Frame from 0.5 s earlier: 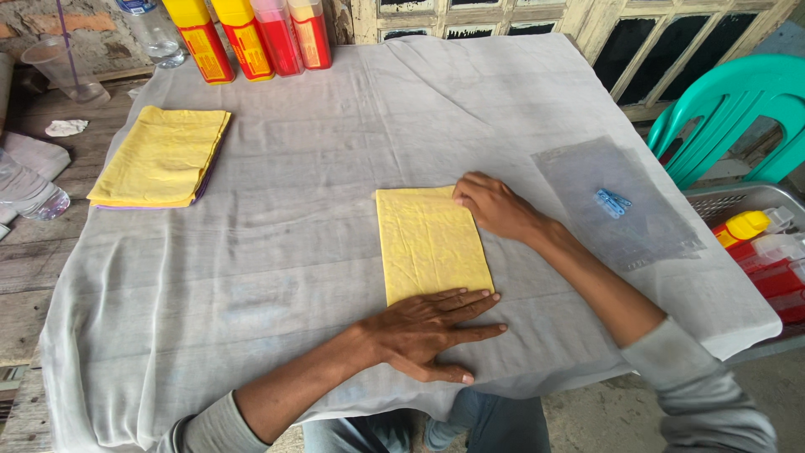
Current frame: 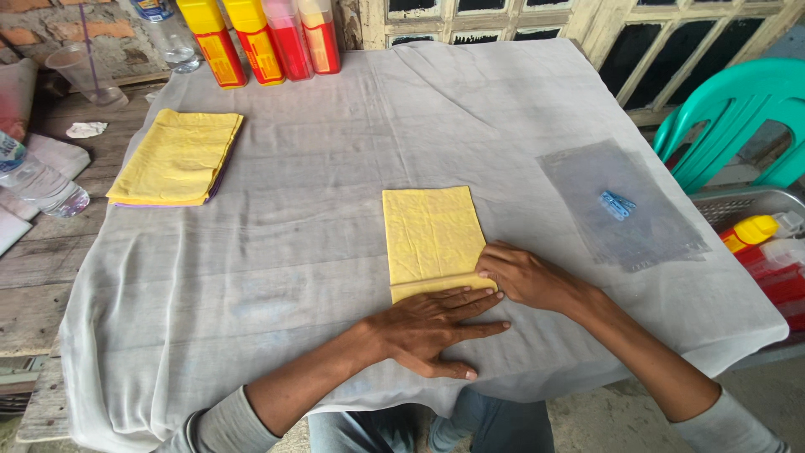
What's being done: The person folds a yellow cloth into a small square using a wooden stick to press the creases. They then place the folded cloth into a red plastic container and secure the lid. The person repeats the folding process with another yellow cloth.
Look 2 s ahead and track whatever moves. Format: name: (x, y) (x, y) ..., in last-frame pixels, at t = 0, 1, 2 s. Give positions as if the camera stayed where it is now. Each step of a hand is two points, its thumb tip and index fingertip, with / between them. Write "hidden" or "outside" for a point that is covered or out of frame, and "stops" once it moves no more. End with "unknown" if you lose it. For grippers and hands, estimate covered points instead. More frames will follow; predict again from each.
thin wooden stick: (444, 278) (497, 204) (522, 256)
left hand: (473, 376)/(508, 326) (472, 381)/(506, 328) (566, 226)/(582, 221)
right hand: (482, 269)/(487, 279) (527, 225)/(511, 218) (611, 231)/(606, 222)

